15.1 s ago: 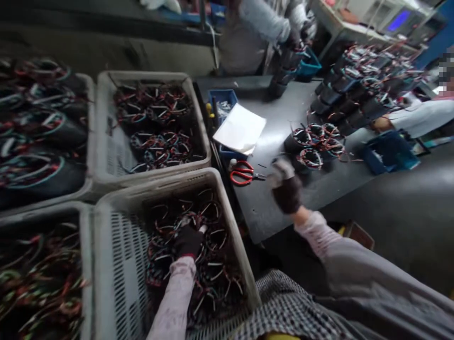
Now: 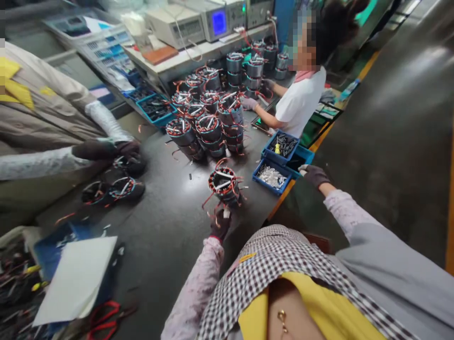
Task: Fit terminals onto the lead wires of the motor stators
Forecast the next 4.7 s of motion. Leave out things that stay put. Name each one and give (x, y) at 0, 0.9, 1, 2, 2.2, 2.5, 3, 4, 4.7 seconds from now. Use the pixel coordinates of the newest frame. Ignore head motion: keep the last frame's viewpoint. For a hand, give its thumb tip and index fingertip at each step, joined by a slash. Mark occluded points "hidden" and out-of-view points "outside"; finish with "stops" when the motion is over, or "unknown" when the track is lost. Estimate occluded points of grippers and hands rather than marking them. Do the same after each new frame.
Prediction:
small black wire sleeve: hidden hidden hidden hidden (257, 196) (251, 202) (246, 204) (244, 205) (243, 204)

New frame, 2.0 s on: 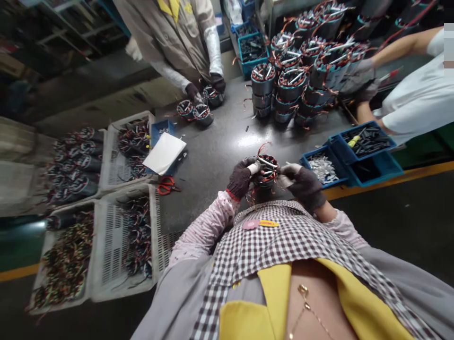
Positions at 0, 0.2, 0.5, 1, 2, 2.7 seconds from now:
small black wire sleeve: hidden (299, 169) (290, 171) (283, 171) (280, 173) (278, 172)
left hand: (264, 163)/(259, 162) (263, 159)/(257, 158) (268, 162)/(261, 160) (267, 161)/(262, 160) (258, 161)/(245, 151) (265, 165)/(252, 159)
right hand: (282, 174)/(279, 172) (300, 172)/(296, 168) (292, 172)/(291, 171) (282, 171)/(281, 171) stops

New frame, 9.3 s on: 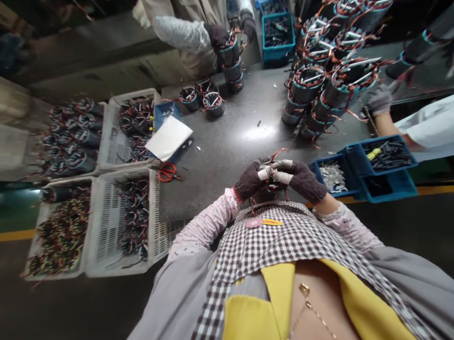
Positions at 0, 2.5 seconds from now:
motor stator with lead wires: (272, 176) (223, 180)

